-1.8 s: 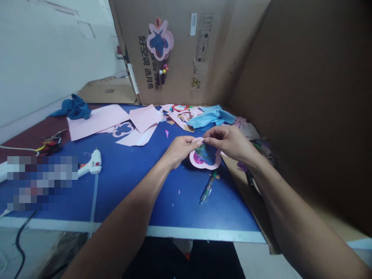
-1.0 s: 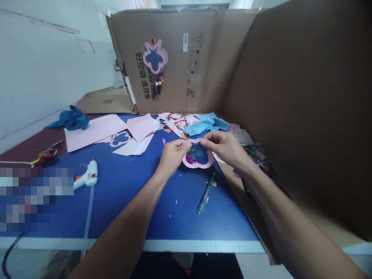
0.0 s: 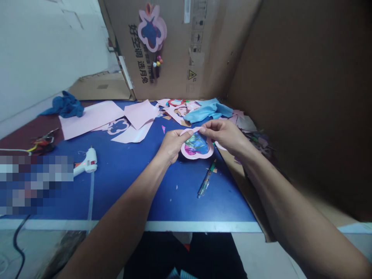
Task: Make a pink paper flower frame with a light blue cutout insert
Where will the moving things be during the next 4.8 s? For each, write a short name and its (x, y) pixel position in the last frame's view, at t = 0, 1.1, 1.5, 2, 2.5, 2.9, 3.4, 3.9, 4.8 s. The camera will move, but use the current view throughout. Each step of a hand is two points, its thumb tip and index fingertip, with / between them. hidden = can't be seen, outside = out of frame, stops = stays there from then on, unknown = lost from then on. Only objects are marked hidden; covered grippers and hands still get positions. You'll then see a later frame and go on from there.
pink paper flower frame with shiny blue insert: (196, 143) (187, 132) (187, 131) (187, 131) (185, 128) (189, 126) (194, 156) (195, 163) (190, 145)
left hand: (196, 130)/(194, 136) (183, 121)/(182, 124) (181, 121)/(181, 125) (181, 119)/(180, 123) (178, 119)/(178, 120) (179, 121)/(181, 121) (198, 145)/(197, 143) (205, 154)/(203, 154) (193, 133)/(190, 133)
right hand: (197, 130)/(201, 134) (191, 138)/(197, 142) (189, 141)/(195, 143) (189, 140)/(194, 142) (187, 141)/(190, 139) (192, 133)/(196, 136) (204, 159)/(207, 157) (204, 161)/(210, 161) (197, 140)/(201, 144)

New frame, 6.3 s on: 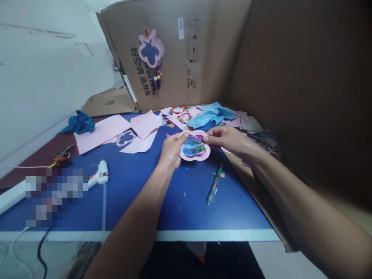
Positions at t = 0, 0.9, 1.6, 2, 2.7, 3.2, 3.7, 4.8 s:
pink paper flower frame with shiny blue insert: (195, 146) (196, 146) (200, 148) (200, 148) (200, 150) (205, 143) (207, 137) (208, 137)
left hand: (192, 131)/(191, 134) (194, 132)/(193, 137) (199, 135)/(196, 138) (198, 134)/(196, 137) (200, 135)/(198, 138) (209, 146)/(204, 147) (202, 140)/(198, 142) (194, 138)/(192, 140)
right hand: (199, 141)/(207, 145) (197, 138)/(202, 141) (198, 136)/(203, 140) (197, 137)/(203, 141) (197, 139)/(203, 143) (203, 131)/(211, 135) (208, 125)/(214, 129) (209, 125)/(214, 129)

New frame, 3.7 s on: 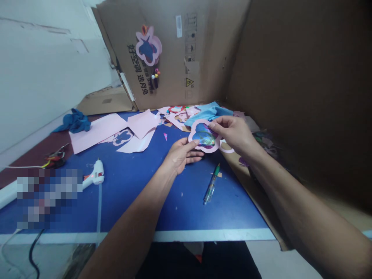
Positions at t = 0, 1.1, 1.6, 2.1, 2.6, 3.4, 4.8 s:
pink paper flower frame with shiny blue insert: (205, 136) (206, 136) (206, 137) (205, 136) (205, 136) (201, 143) (200, 151)
left hand: (200, 139)/(196, 142) (192, 137)/(189, 139) (201, 142)/(200, 146) (201, 141)/(199, 143) (199, 140)/(194, 142) (201, 140)/(199, 136) (194, 133)/(193, 142)
right hand: (205, 124)/(211, 129) (207, 124)/(211, 129) (208, 125)/(212, 129) (208, 125)/(211, 129) (206, 124)/(211, 129) (200, 131)/(206, 135) (196, 139)/(202, 143)

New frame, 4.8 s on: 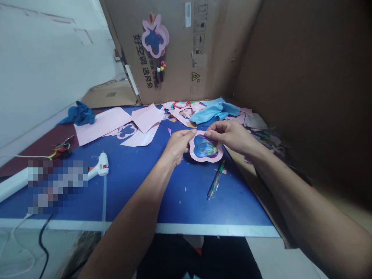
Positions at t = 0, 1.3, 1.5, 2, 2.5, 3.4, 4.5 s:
pink paper flower frame with shiny blue insert: (206, 146) (206, 140) stops
left hand: (200, 128)/(198, 138) (196, 126)/(200, 128) (200, 130)/(203, 131) (195, 129)/(199, 124) (195, 131)/(198, 122) (192, 131)/(200, 124) (193, 132)/(197, 126)
right hand: (202, 134)/(207, 139) (204, 128)/(211, 131) stops

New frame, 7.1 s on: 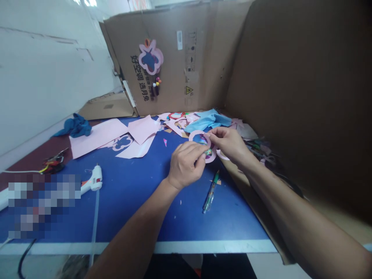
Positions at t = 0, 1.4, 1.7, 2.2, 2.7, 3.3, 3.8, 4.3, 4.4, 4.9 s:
pink paper flower frame with shiny blue insert: (202, 146) (198, 158) (199, 157) (198, 157) (198, 157) (199, 156) (194, 150) stops
left hand: (204, 155)/(213, 151) (194, 146)/(196, 148) (199, 150)/(197, 147) (198, 149)/(197, 147) (198, 150)/(198, 148) (197, 147)/(198, 149) (190, 141)/(191, 143) stops
right hand: (203, 134)/(207, 140) (194, 147)/(200, 149) (195, 145)/(200, 149) (194, 145)/(200, 149) (195, 146)/(201, 150) (196, 146)/(201, 149) (195, 145)/(202, 147) (196, 145)/(203, 148) (196, 143)/(203, 148) (198, 138)/(203, 146)

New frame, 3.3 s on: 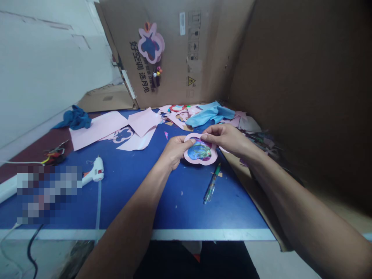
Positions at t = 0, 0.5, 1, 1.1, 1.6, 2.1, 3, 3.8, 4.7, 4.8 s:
pink paper flower frame with shiny blue insert: (200, 149) (196, 142) (196, 142) (196, 142) (196, 144) (200, 146) (200, 150) stops
left hand: (199, 139)/(199, 141) (192, 133)/(192, 135) (191, 129)/(193, 134) (191, 129)/(193, 135) (192, 130)/(193, 135) (190, 126)/(195, 138) (198, 137)/(196, 140) (197, 136)/(195, 138) (200, 137)/(197, 138) (200, 137)/(196, 139)
right hand: (198, 138)/(203, 141) (196, 137)/(204, 139) (198, 136)/(204, 140) (198, 135)/(205, 140) (200, 130)/(204, 138) (200, 131)/(208, 137) (197, 134)/(204, 141) (195, 139)/(202, 143) stops

